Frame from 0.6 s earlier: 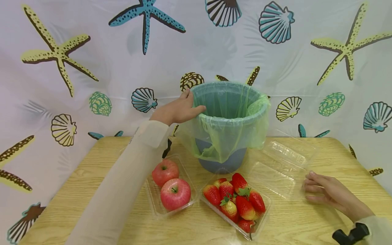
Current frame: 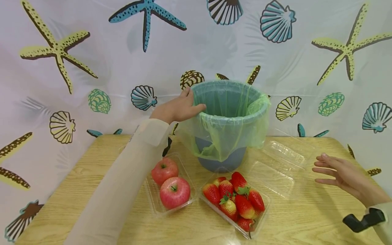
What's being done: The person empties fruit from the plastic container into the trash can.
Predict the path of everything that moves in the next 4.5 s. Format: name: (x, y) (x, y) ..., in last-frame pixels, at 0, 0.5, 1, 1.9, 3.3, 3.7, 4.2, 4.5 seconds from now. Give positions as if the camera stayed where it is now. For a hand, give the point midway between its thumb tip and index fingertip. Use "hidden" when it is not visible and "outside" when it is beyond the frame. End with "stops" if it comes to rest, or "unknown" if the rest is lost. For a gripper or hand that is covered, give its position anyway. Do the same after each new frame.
right hand: (295, 153) (285, 155) (273, 169) (253, 202) (254, 199) (256, 196) (252, 194) (251, 194)

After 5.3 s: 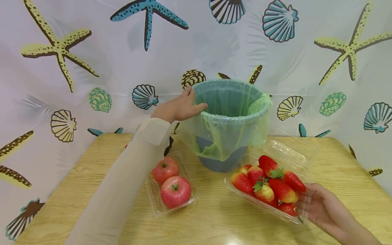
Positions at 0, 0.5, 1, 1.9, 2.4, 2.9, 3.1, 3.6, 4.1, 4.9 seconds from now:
clear plastic strawberry tray: (268, 192) (283, 179) (295, 168) (302, 127) (299, 101) (281, 88) (268, 89) (245, 88) (240, 91) (238, 94)
bunch of red strawberries: (269, 186) (284, 173) (297, 162) (303, 121) (301, 96) (282, 83) (268, 84) (245, 82) (239, 90) (233, 96)

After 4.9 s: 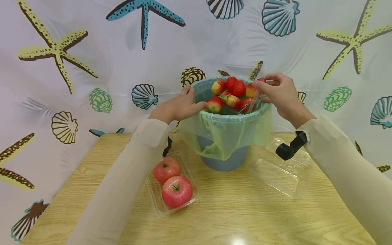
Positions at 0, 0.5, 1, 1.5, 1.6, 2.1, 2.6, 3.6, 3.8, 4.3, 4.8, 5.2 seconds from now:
clear plastic strawberry tray: (238, 92) (234, 91) (234, 91) (233, 92) (233, 91) (236, 90) (234, 92) (270, 99) (283, 102) (290, 113) (297, 133) (291, 158)
bunch of red strawberries: (233, 94) (231, 94) (227, 105) hidden hidden hidden hidden hidden hidden hidden hidden hidden
right hand: (240, 85) (237, 86) (235, 89) (238, 87) (239, 86) (247, 82) (254, 80) (275, 92) (296, 90) (301, 103) (296, 120) (287, 137)

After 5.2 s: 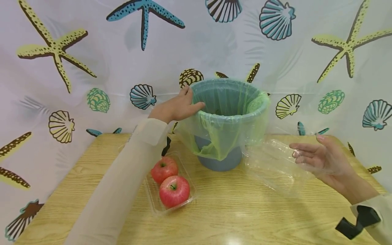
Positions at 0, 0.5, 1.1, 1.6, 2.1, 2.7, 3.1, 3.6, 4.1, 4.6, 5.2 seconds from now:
clear plastic strawberry tray: (287, 158) (272, 170) (257, 190) (250, 197) (244, 200) (243, 200) (240, 202) stops
right hand: (284, 138) (273, 159) (262, 178) (257, 183) (253, 187) (254, 187) (254, 190) (255, 190) (261, 187) (261, 168) (251, 136)

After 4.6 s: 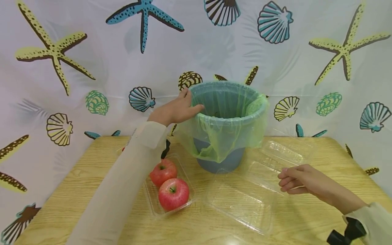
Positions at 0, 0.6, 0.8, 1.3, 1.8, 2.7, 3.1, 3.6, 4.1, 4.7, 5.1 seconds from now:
right hand: (260, 170) (250, 138) (251, 129) (250, 109) (242, 91) unknown

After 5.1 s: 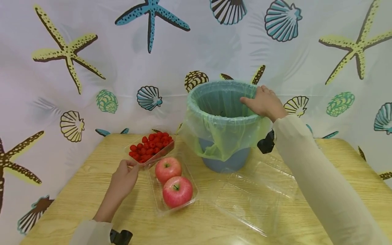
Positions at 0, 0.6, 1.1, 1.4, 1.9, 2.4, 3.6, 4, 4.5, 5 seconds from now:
clear tray with two apples: (173, 183) (173, 183) (173, 183) (173, 182) (179, 181) (179, 180) (181, 181) (173, 176) (162, 161) (151, 140)
left hand: (134, 161) (141, 179) (146, 180) (148, 177) (153, 175) (152, 173) (158, 176) (151, 173) (140, 157) (128, 139)

